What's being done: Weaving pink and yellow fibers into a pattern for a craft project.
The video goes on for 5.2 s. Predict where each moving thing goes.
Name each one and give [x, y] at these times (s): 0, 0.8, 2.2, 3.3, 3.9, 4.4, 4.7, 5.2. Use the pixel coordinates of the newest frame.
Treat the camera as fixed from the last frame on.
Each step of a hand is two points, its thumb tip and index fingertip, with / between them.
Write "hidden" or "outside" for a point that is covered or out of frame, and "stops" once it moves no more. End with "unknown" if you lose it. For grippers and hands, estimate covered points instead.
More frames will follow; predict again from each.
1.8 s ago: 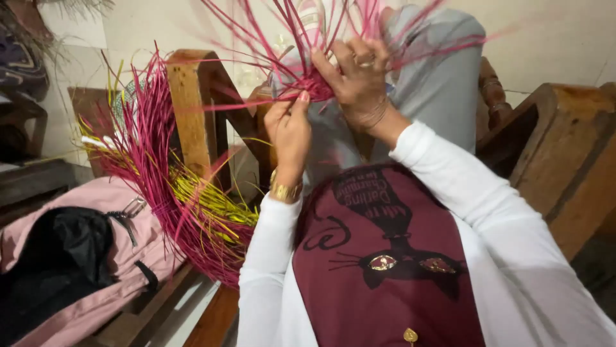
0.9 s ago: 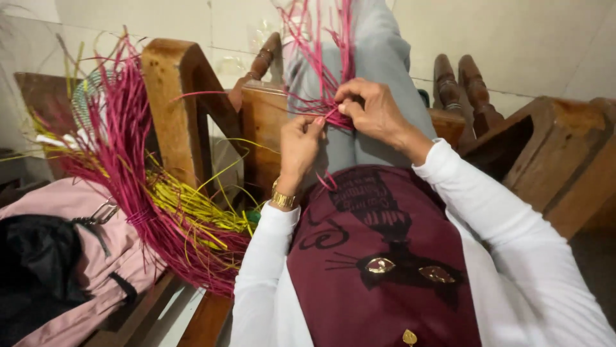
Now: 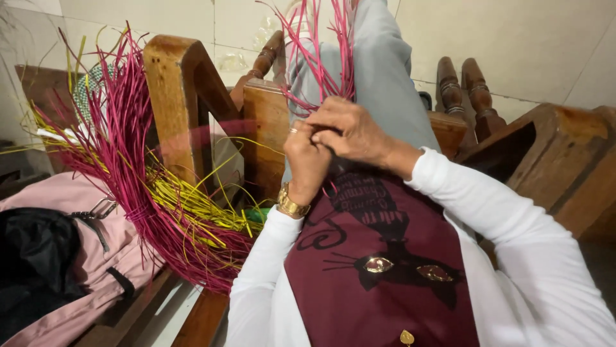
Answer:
pink woven fiber piece: [322, 104] [330, 119] [319, 102] [332, 114] stops
left hand: [313, 134]/[319, 132] [321, 128]/[325, 130] [317, 126]/[320, 128] [325, 121]/[327, 125] [318, 116]/[319, 119] [323, 121]/[324, 125] [319, 118]/[319, 122] [324, 121]/[324, 127]
right hand: [311, 135]/[305, 126] [340, 130]/[340, 127] [310, 135]/[318, 140] [339, 136]/[332, 138] [329, 128]/[338, 130] [338, 128]/[341, 126] stops

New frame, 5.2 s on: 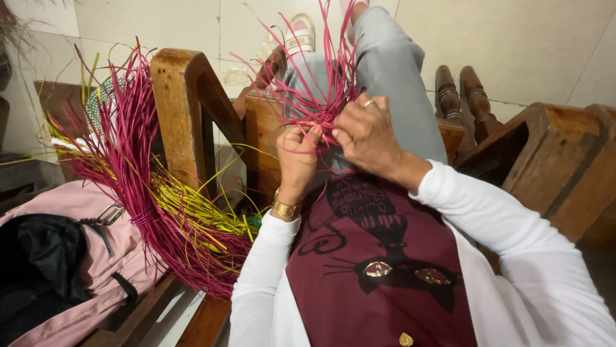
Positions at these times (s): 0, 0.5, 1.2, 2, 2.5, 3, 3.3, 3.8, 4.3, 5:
left hand: [320, 125]/[321, 132] [322, 129]/[327, 124] [320, 124]/[322, 122] [314, 124]/[314, 124] [317, 134]/[322, 127] [311, 127]/[313, 127] [310, 127]/[310, 125] [322, 129]/[322, 134] [326, 134]/[330, 135] [330, 135]/[331, 137]
right hand: [330, 130]/[340, 132] [320, 132]/[332, 131] [321, 137]/[324, 122] [332, 104]/[321, 107] [317, 133]/[314, 128] [323, 146]/[322, 145] [321, 157]/[323, 160] [341, 132]/[346, 130] [340, 144]/[347, 144] [334, 131]/[329, 132]

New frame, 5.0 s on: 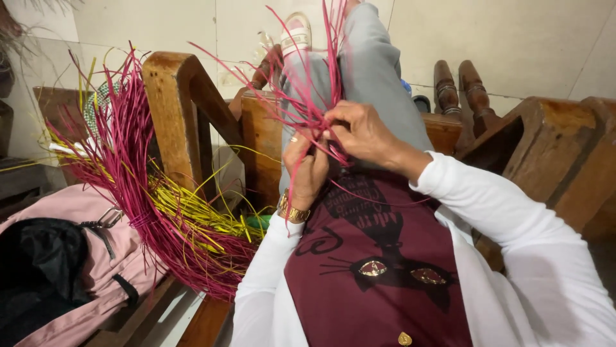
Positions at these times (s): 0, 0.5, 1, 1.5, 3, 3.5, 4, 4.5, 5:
left hand: [323, 133]/[325, 135] [322, 128]/[320, 131] [315, 121]/[316, 123] [313, 122]/[306, 116] [317, 136]/[309, 131] [304, 133]/[310, 139] [307, 135]/[315, 138] [307, 133]/[312, 132] [312, 142]/[319, 137]
right hand: [328, 129]/[322, 130] [331, 177]/[309, 140] [357, 121]/[355, 124] [342, 121]/[330, 106] [252, 226]/[247, 230] [329, 151]/[326, 147] [323, 143]/[313, 140] [325, 144]/[323, 149] [309, 137]/[308, 135]

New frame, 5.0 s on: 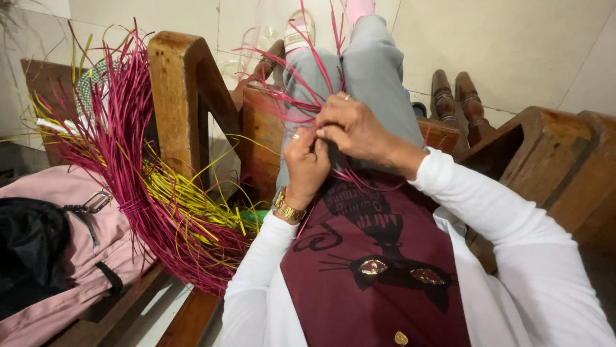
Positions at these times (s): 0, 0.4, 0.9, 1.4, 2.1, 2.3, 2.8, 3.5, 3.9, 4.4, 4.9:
pink woven fiber piece: [316, 120] [333, 127] [329, 126] [324, 125] [318, 120] [325, 125] [321, 126] [328, 127] [335, 126] stops
left hand: [318, 136]/[325, 131] [320, 135]/[328, 134] [319, 130]/[325, 128] [316, 132]/[323, 134] [323, 138]/[325, 138] [319, 133]/[321, 134] [320, 136]/[326, 135] [327, 131]/[329, 130] stops
right hand: [317, 130]/[316, 128] [335, 153]/[333, 156] [336, 134]/[331, 137] [331, 128]/[325, 124] [316, 126]/[315, 128] [327, 117]/[322, 117] [328, 127]/[321, 123] [334, 156]/[336, 156] [340, 146]/[343, 147] [324, 102]/[326, 108] [343, 154]/[339, 159]

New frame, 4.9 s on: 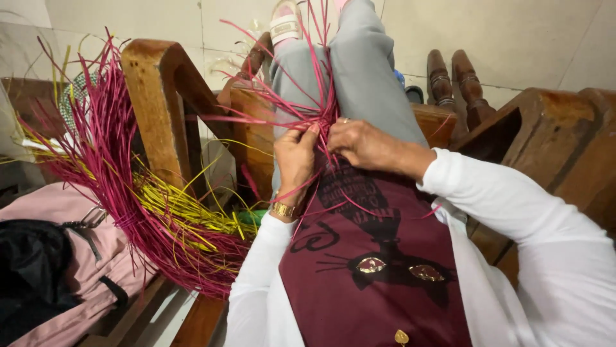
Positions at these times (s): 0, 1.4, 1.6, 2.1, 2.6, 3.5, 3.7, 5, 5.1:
pink woven fiber piece: [325, 123] [314, 125] [310, 128] [307, 128] [313, 125] [310, 124] [316, 125] [304, 131] [306, 129]
left hand: [317, 126]/[319, 126] [308, 133]/[311, 136] [301, 133]/[309, 137] [302, 131]/[310, 130] [307, 131]/[314, 130] [308, 129]/[314, 127] [314, 133]/[318, 133] [302, 139]/[309, 140] [302, 139]/[310, 141]
right hand: [334, 150]/[329, 156] [324, 122]/[311, 115] [314, 138]/[303, 127] [302, 132]/[296, 125] [318, 132]/[318, 131] [314, 136]/[314, 138] [320, 140]/[313, 128] [305, 136]/[302, 136] [309, 121]/[305, 125]

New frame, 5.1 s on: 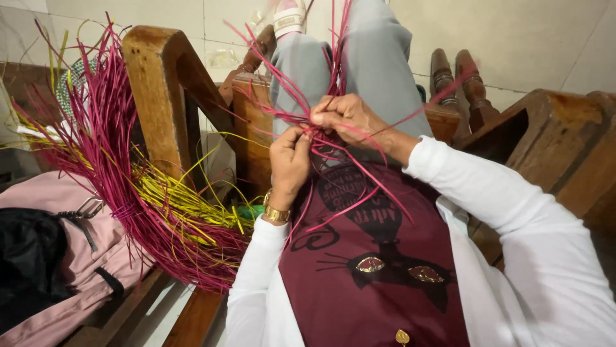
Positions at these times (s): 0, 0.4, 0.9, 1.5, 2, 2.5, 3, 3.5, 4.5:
pink woven fiber piece: [310, 125] [308, 126] [308, 129] [318, 137] [314, 131] [312, 125] [314, 107] [319, 118] [313, 121]
left hand: [306, 135]/[314, 137] [304, 136]/[313, 133] [304, 136]/[309, 132] [312, 143]/[317, 138] [301, 145]/[311, 137] [304, 133]/[307, 131] [302, 111]/[301, 113] [323, 118]/[315, 111] [308, 127]/[312, 129]
right hand: [313, 117]/[309, 121] [312, 126]/[304, 122] [314, 136]/[310, 132] [309, 126]/[306, 133] [322, 135]/[324, 132] [316, 151]/[318, 146] [322, 153]/[329, 168] [338, 129]/[329, 135] [314, 131]/[309, 120]

